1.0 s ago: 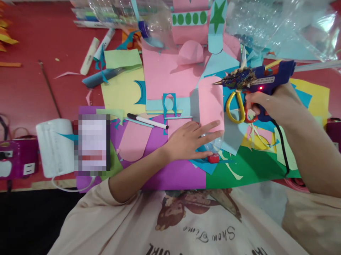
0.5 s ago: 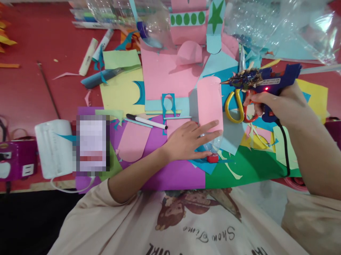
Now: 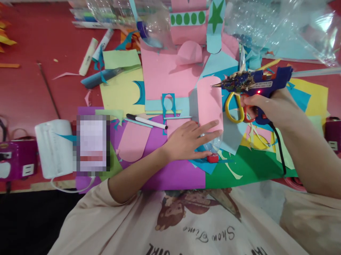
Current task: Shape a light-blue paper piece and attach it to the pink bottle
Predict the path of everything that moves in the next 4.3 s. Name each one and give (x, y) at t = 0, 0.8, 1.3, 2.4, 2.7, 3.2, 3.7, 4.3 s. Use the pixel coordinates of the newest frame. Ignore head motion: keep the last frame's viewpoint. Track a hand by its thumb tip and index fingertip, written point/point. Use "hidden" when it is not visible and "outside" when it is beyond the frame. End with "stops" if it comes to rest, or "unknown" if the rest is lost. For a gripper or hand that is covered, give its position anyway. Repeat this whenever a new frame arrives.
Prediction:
dark blue hot glue gun: (259, 85) (267, 89) (285, 119) (290, 116) stops
pink paper-wrapped bottle with red cap: (210, 115) (209, 114) (204, 105) (210, 124) (215, 125) (209, 125) (210, 122) (209, 122)
light-blue paper piece: hidden hidden hidden (243, 122) (242, 111) (234, 81) (228, 80) (224, 83)
left hand: (214, 154)/(220, 132) (211, 148)/(217, 130) (198, 131)/(210, 121) (202, 147)/(215, 143) (210, 153)/(221, 138) (211, 155)/(218, 129) (212, 154)/(221, 124) (211, 153)/(220, 124)
right hand: (245, 101)/(250, 108) (253, 102)/(256, 103) (295, 115)/(302, 130) (244, 122)/(242, 113) (245, 107)/(241, 102) (234, 76)/(232, 75) (223, 80)/(219, 83) (210, 79)/(216, 87)

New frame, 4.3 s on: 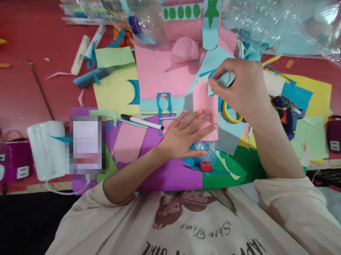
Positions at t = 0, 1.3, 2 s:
left hand: (207, 155)/(217, 125) (206, 157)/(217, 124) (219, 95)/(216, 63)
right hand: (205, 78)/(212, 85) (210, 111)/(219, 81) (209, 112)/(214, 82)

